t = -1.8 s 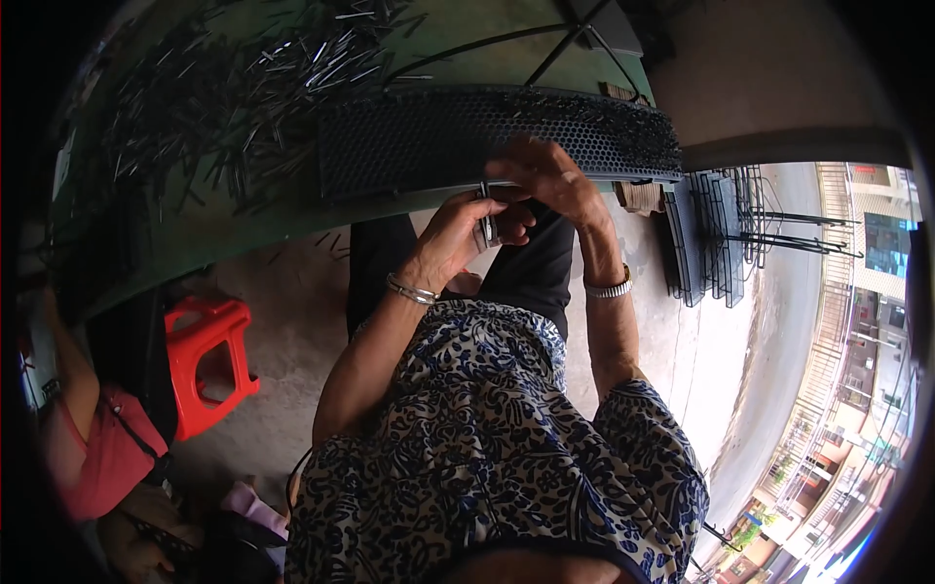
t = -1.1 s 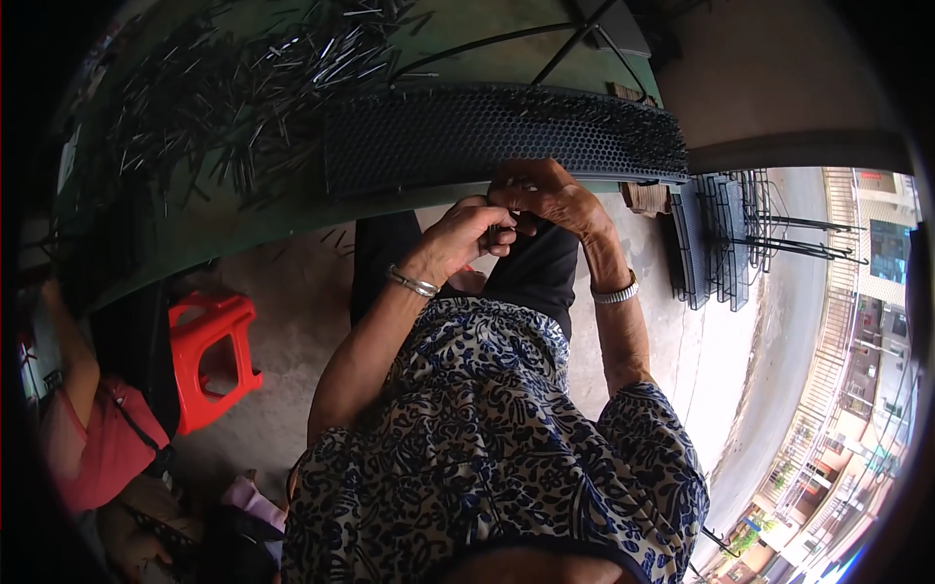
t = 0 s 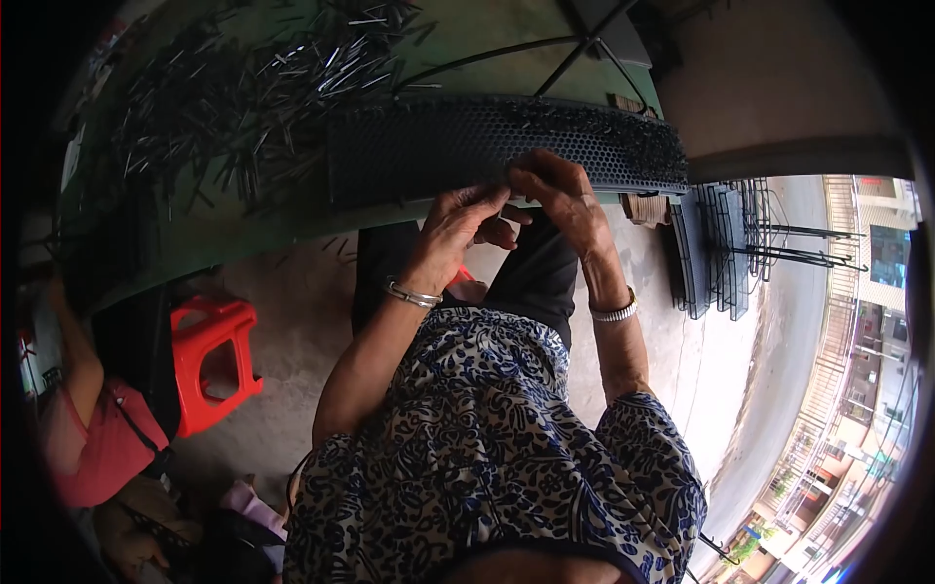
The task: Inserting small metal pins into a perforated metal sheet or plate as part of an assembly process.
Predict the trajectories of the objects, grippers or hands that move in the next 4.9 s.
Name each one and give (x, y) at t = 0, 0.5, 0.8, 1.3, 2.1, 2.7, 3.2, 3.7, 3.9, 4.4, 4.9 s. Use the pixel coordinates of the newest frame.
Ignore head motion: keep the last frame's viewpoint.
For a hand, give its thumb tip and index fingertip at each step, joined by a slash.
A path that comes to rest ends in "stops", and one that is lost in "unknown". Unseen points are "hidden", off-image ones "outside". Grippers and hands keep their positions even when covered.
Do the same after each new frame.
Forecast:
small bunch of metal pins: (504, 181) (499, 180) (482, 175) (488, 177) (494, 180) hidden hidden hidden hidden hidden hidden
left hand: (505, 188)/(518, 194) (493, 189)/(505, 198) (479, 178)/(493, 187) (487, 190)/(502, 194) (491, 193)/(504, 195) (509, 200)/(516, 205) (614, 528)/(593, 521) (620, 545)/(615, 543) (646, 511)/(643, 504) (627, 507)/(628, 494) (629, 492)/(635, 476)
right hand: (519, 178)/(515, 171) (515, 176)/(508, 171) (539, 130)/(535, 132) (526, 99)/(530, 96) (517, 106)/(523, 98) (536, 149)/(530, 147) (539, 108)/(543, 101) (543, 109)/(547, 107) (537, 106)/(541, 105) (534, 110)/(534, 105) (528, 115)/(531, 107)

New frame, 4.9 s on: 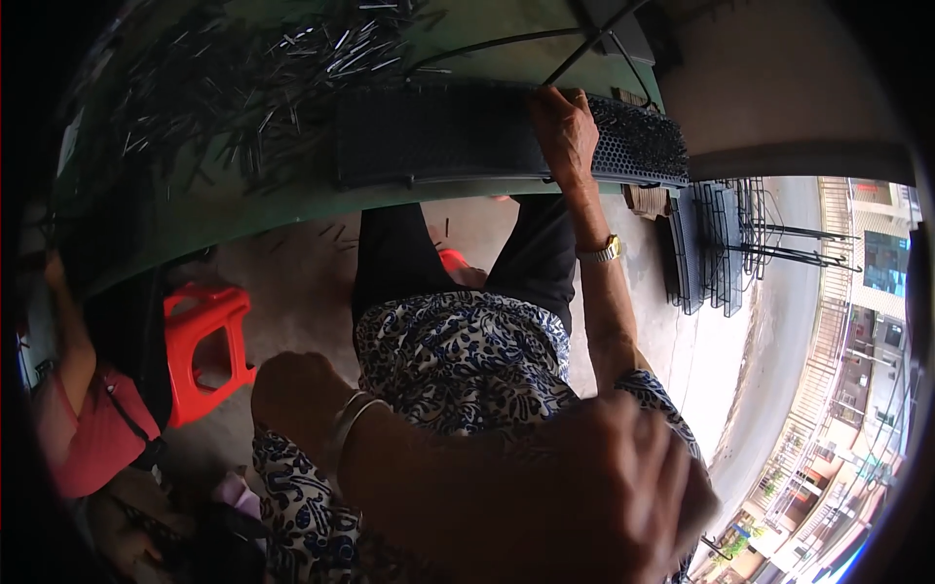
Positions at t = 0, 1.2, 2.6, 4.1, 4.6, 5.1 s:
thick bundle of metal pins: hidden hidden hidden (293, 50) (278, 57) (280, 81)
left hand: (649, 468)/(655, 450) (346, 117)/(322, 53) (334, 57)/(330, 37) (308, 64)/(293, 57) (307, 74)/(289, 65) (314, 79)/(303, 72)
right hand: (530, 102)/(533, 95) (392, 50)/(396, 37) (378, 52)/(382, 43) (249, 57)/(278, 36) (268, 60)/(272, 66) (273, 57)/(269, 66)

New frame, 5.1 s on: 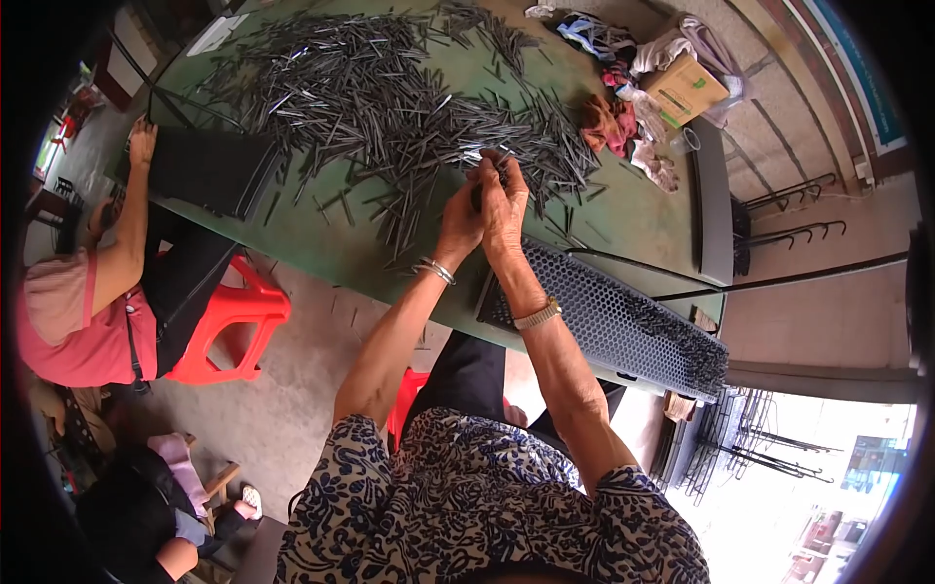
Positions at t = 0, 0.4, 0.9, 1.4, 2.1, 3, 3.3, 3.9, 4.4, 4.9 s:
thick bundle of metal pins: (484, 178) (486, 188) (477, 194) (472, 189) (478, 202) (469, 212) (478, 226) (491, 215) (576, 319) (581, 358)
left hand: (506, 195)/(497, 177) (503, 202)/(500, 199) (477, 163)/(490, 165) (495, 197)/(478, 176) (498, 212)/(481, 192) (493, 218)/(473, 191) (501, 231)/(485, 207) (503, 188)/(507, 190) (592, 340)/(591, 338) (594, 377)/(597, 372)
right hand: (499, 160)/(488, 162) (555, 118)/(531, 131) (479, 151)/(494, 166) (511, 149)/(475, 155) (498, 168)/(475, 173) (482, 173)/(459, 187) (493, 184)/(469, 188) (556, 198)/(536, 195) (613, 314)/(606, 312) (623, 356)/(617, 353)

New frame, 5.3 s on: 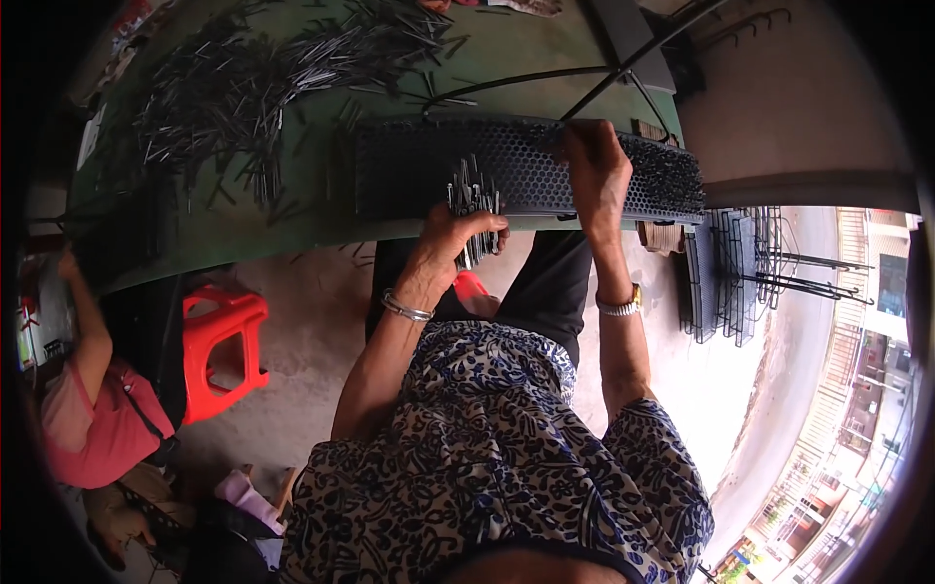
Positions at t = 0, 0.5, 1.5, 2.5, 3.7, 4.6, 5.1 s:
thick bundle of metal pins: (475, 210) (502, 226) (511, 235) (516, 239) (520, 245) (521, 248) (526, 251)
left hand: (500, 220)/(499, 220) (527, 246)/(522, 247) (536, 253)/(527, 255) (536, 260)/(534, 247) (542, 259)/(536, 259) (542, 262)/(534, 258) (545, 267)/(538, 259)
right hand: (572, 132)/(570, 128) (551, 120)/(557, 118) (530, 127)/(534, 120) (536, 194)/(533, 194) (563, 130)/(570, 135) (550, 136)/(556, 134) (541, 149)/(549, 134)

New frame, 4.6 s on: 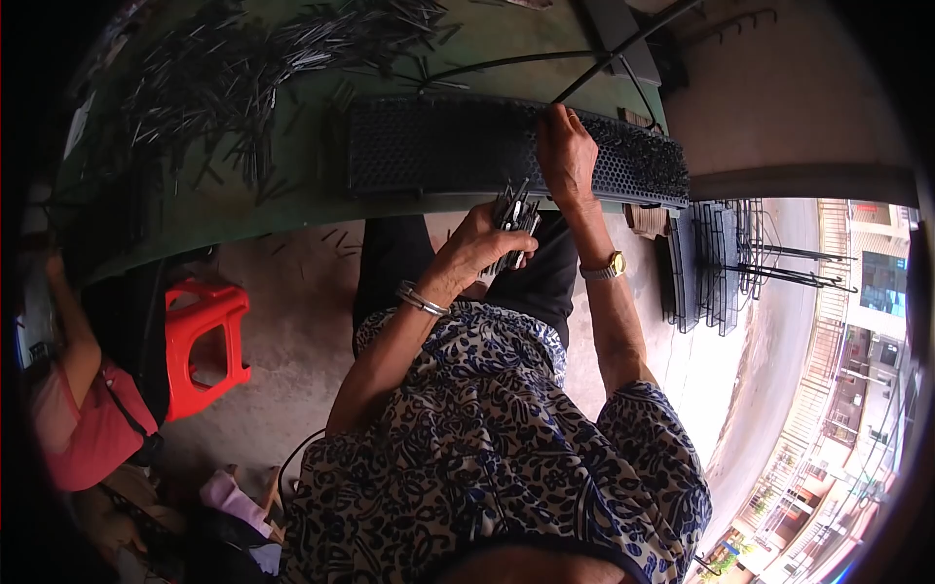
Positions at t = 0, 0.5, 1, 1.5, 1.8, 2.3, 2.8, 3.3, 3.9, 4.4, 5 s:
left hand: (534, 238)/(526, 235) (537, 243)/(530, 235) (538, 246)/(538, 232) (539, 233)/(533, 231) (538, 233)/(533, 232) (541, 235)/(537, 233) (538, 230)/(547, 218) (537, 224)/(535, 224) (546, 224)/(541, 220) (546, 223)/(545, 220) (548, 224)/(550, 217)
right hand: (540, 119)/(547, 117) (533, 130)/(540, 116) (569, 134)/(567, 134) (561, 122)/(564, 121) (545, 130)/(547, 125) (543, 149)/(546, 138) (542, 170)/(543, 162) (572, 130)/(578, 127) (548, 138)/(550, 126) (589, 137)/(590, 142) (575, 133)/(574, 128)

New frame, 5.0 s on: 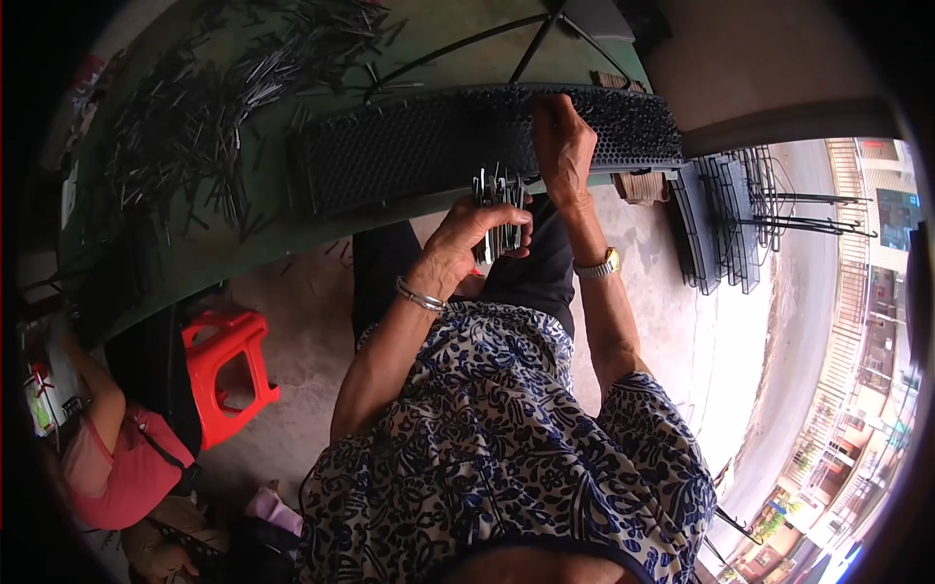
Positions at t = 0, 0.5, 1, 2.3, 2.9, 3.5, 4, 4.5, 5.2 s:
thick bundle of metal pins: (500, 213) (497, 216) (498, 210) (487, 206) (491, 197) (500, 198) (491, 192) (501, 200) (502, 204)
left hand: (522, 212)/(526, 204) (521, 219)/(527, 207) (523, 211)/(524, 206) (509, 193)/(513, 198) (516, 182)/(519, 182) (528, 185)/(530, 185) (517, 174)/(522, 178) (524, 187)/(525, 189) (524, 189)/(528, 192)
right hand: (540, 108)/(538, 103) (522, 144)/(524, 125) (548, 118)/(551, 119) (529, 178)/(523, 180) (554, 112)/(552, 105) (536, 172)/(529, 176) (568, 131)/(563, 130) (566, 99)/(560, 94) (557, 102)/(554, 93)

